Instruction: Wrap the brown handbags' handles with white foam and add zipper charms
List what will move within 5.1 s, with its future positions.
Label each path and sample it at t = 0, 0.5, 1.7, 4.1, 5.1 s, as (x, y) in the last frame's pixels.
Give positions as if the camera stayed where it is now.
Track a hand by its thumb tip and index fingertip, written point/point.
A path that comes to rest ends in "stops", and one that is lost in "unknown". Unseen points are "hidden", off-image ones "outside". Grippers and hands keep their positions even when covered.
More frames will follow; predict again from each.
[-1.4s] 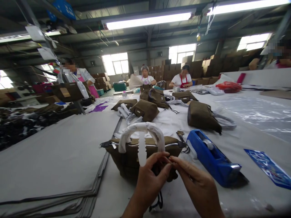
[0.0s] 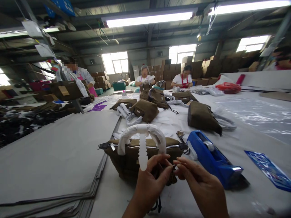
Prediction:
right hand: (180, 167)/(178, 161) (178, 169)/(175, 164) (174, 170)/(171, 166) (177, 126)/(176, 125) (184, 130)/(185, 128)

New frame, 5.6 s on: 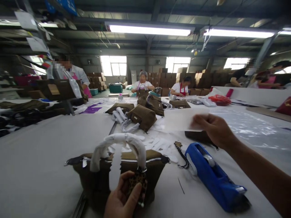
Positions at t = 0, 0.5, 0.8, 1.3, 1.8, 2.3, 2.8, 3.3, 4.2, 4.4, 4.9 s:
leopard-print charm with black cord: hidden (137, 188) (137, 188) (140, 191) (146, 200) (143, 190) (143, 192) (142, 194) (139, 206) (138, 209) (140, 196)
white foam wrapping sheet: (180, 120) outside outside (143, 206) outside outside outside outside outside outside outside
right hand: (194, 117)/(190, 122) (167, 198)/(171, 203) (153, 188)/(158, 199) (147, 186)/(143, 175) (147, 192)/(141, 176) (162, 191)/(162, 175) (160, 206)/(156, 195) (154, 192)/(150, 184) (144, 192)/(146, 204) (146, 192)/(142, 198) (152, 190)/(145, 196)

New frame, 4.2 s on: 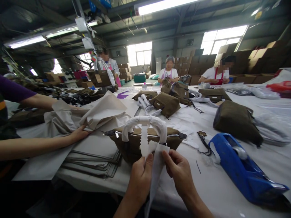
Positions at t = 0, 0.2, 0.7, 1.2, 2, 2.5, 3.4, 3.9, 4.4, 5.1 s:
white foam wrapping sheet: (156, 173) (157, 181) (159, 174) (159, 168) (160, 160) (154, 167) (158, 164) (157, 167) (157, 171) (157, 174)
left hand: (154, 153)/(158, 153) (155, 153)/(160, 155) (160, 152)/(160, 149) (161, 155)/(161, 153) (159, 160)/(152, 142) (153, 154)/(155, 149) (160, 155)/(154, 150) (161, 158)/(154, 151) (163, 156)/(156, 150) (163, 158)/(160, 152)
right hand: (163, 151)/(163, 161) (164, 151)/(161, 157) (170, 153)/(163, 157) (164, 153)/(161, 157) (158, 155)/(165, 169) (162, 152)/(166, 165) (271, 165)/(261, 170) (288, 186)/(285, 189) (264, 195)/(265, 199) (164, 148)/(174, 130)

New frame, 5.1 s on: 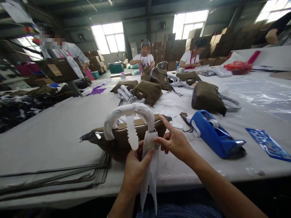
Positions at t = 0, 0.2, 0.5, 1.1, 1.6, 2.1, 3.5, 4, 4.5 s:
brown handbag with white-wrapped handles: (125, 137) (126, 137) (126, 136) (126, 136) (130, 134) (129, 134) hidden hidden hidden
white foam wrapping sheet: (150, 167) (151, 167) (151, 166) (149, 168) (153, 170) (152, 160) hidden hidden hidden
right hand: (153, 138)/(161, 117) (163, 140)/(165, 120) (166, 146)/(166, 120) (162, 140)/(165, 124) (161, 153)/(159, 141) (155, 172)/(157, 174) (236, 128)/(229, 131) (250, 146)/(248, 148) (240, 146)/(241, 150)

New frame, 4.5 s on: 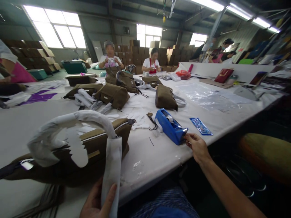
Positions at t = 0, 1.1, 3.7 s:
right hand: (185, 133)/(187, 136) (114, 175)/(119, 158) (198, 141)/(188, 131)

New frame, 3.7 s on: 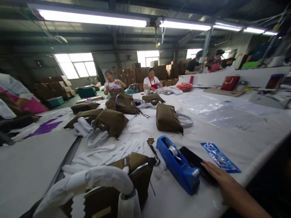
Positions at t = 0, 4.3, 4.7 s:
right hand: (220, 182)/(201, 165) (165, 85)/(165, 86) (166, 79)/(167, 79)

